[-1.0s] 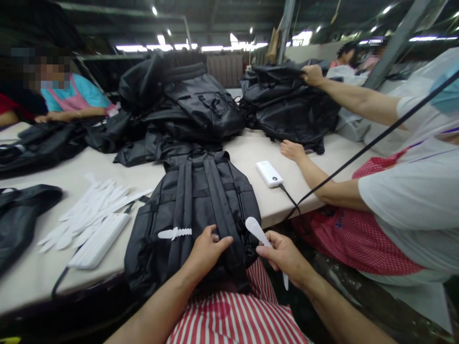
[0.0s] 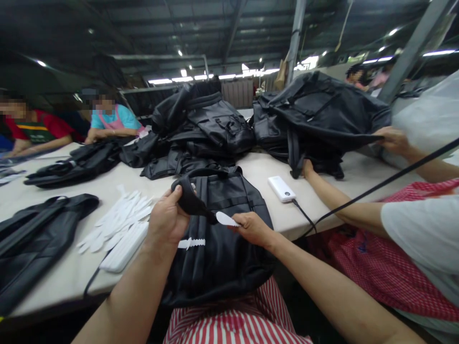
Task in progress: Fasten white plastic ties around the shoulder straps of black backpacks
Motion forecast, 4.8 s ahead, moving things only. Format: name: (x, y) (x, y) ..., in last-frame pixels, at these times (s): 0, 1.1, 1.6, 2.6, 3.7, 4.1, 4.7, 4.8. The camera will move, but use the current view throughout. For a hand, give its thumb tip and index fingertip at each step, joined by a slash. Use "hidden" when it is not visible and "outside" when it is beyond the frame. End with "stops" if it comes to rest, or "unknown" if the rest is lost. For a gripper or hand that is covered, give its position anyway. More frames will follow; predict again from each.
black backpack: (219, 234) (211, 225) (212, 229) (208, 227) stops
white plastic tie: (229, 221) (233, 214) (251, 214) (240, 225) (240, 224) (242, 221) (237, 218) (235, 216)
left hand: (182, 186)/(186, 182) (228, 236)/(231, 236) (220, 237)/(226, 238) (233, 244)/(232, 236) (229, 237)/(235, 237) (225, 231)/(233, 232) (228, 235)/(231, 233) (227, 234)/(229, 233)
right hand: (228, 229)/(230, 232) (228, 218)/(224, 217) (243, 209)/(240, 220) (229, 233)/(233, 228) (229, 231)/(232, 226) (229, 227)/(232, 219) (230, 226)/(230, 221) (231, 225)/(232, 217)

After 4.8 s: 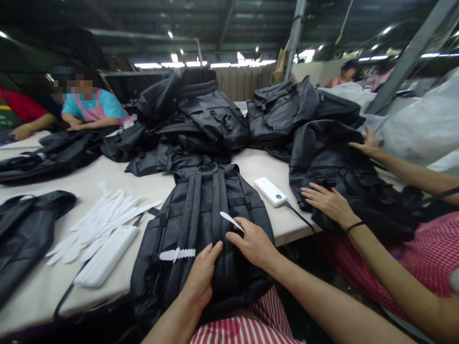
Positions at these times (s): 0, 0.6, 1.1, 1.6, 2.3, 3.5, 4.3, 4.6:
white plastic tie: (234, 223) (240, 241) (240, 248) (234, 242) (214, 240) (236, 244) (217, 241) (223, 241)
left hand: (224, 244)/(227, 241) (222, 243)/(223, 243) (214, 239)/(216, 241) (221, 241)/(224, 239) (224, 242)/(224, 234) (224, 246)/(224, 239) (225, 246)/(228, 238) (228, 248)/(233, 243)
right hand: (230, 234)/(230, 224) (250, 231)/(243, 230) (243, 244)/(243, 248) (224, 230)/(226, 226) (238, 239)/(234, 232) (251, 249)/(237, 244) (222, 240)/(221, 242) (227, 239)/(226, 239)

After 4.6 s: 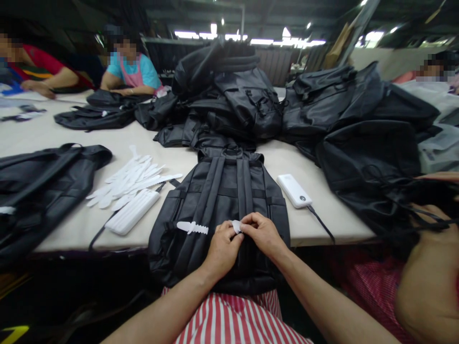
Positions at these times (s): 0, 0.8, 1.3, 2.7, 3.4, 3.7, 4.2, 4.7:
left hand: (242, 234)/(248, 231) (231, 228)/(234, 231) (230, 227)/(231, 228) (234, 226)/(230, 224) (235, 227)/(233, 231) (232, 226)/(229, 229) (226, 225)/(226, 230) (226, 219)/(224, 225)

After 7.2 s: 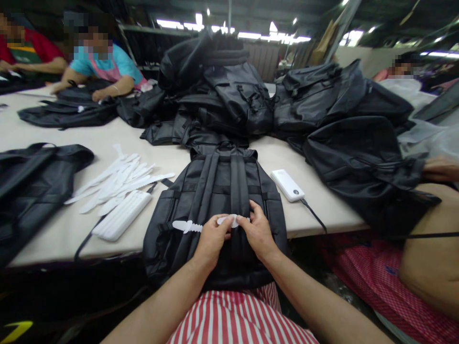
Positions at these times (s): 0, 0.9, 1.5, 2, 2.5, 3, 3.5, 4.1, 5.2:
black backpack: (217, 210) (214, 217) (217, 217) (215, 212) (216, 210) (221, 213) (213, 209) (210, 196) (217, 198)
white plastic tie: (229, 221) (231, 227) (238, 199) stops
left hand: (232, 217)/(232, 218) (242, 251)/(248, 229) (207, 297)/(218, 279) (210, 251)/(206, 249) (219, 252)/(211, 244) (206, 266)/(206, 247) (170, 265)/(173, 242) (173, 250)/(177, 238) (174, 272)/(186, 264)
right hand: (240, 217)/(247, 200) (250, 227)/(241, 212) (262, 287)/(252, 267) (259, 241)/(261, 236) (250, 243)/(258, 235) (249, 246)/(255, 244) (253, 249)/(259, 249) (254, 235)/(258, 232) (262, 234)/(252, 228)

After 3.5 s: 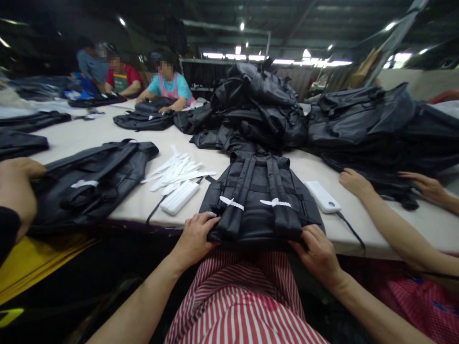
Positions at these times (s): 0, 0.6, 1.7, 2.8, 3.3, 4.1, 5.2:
black backpack: (258, 199) (257, 188) (257, 193) (268, 191) (267, 193) (266, 194) (263, 199)
left hand: (218, 238)/(222, 220) (223, 226)/(226, 218) (229, 239)/(246, 229) (272, 225)/(272, 222) (275, 243)/(278, 225) (271, 240)/(287, 234) (213, 252)/(218, 248)
right hand: (291, 239)/(297, 240) (294, 226)/(297, 225) (297, 232)/(287, 226) (278, 240)/(271, 231) (316, 256)/(307, 244) (326, 236)/(337, 226) (292, 244)/(289, 232)

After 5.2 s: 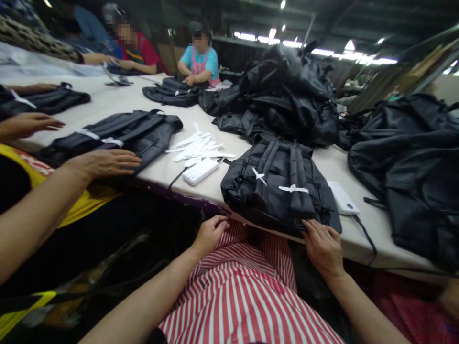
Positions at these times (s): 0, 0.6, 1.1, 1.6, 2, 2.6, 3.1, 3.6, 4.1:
left hand: (227, 224)/(230, 221) (248, 211)/(249, 211) (262, 192)/(257, 189) (256, 193)/(250, 194) (256, 223)/(251, 224) (258, 217)/(263, 215) (255, 219)/(261, 216) (244, 212)/(254, 205) (269, 227)/(276, 220)
right hand: (303, 233)/(302, 221) (317, 222)/(316, 216) (329, 215)/(328, 209) (283, 210)/(281, 208) (283, 213)/(280, 212) (280, 234)/(277, 221) (275, 211)/(266, 204) (291, 231)/(283, 214) (304, 235)/(294, 218)

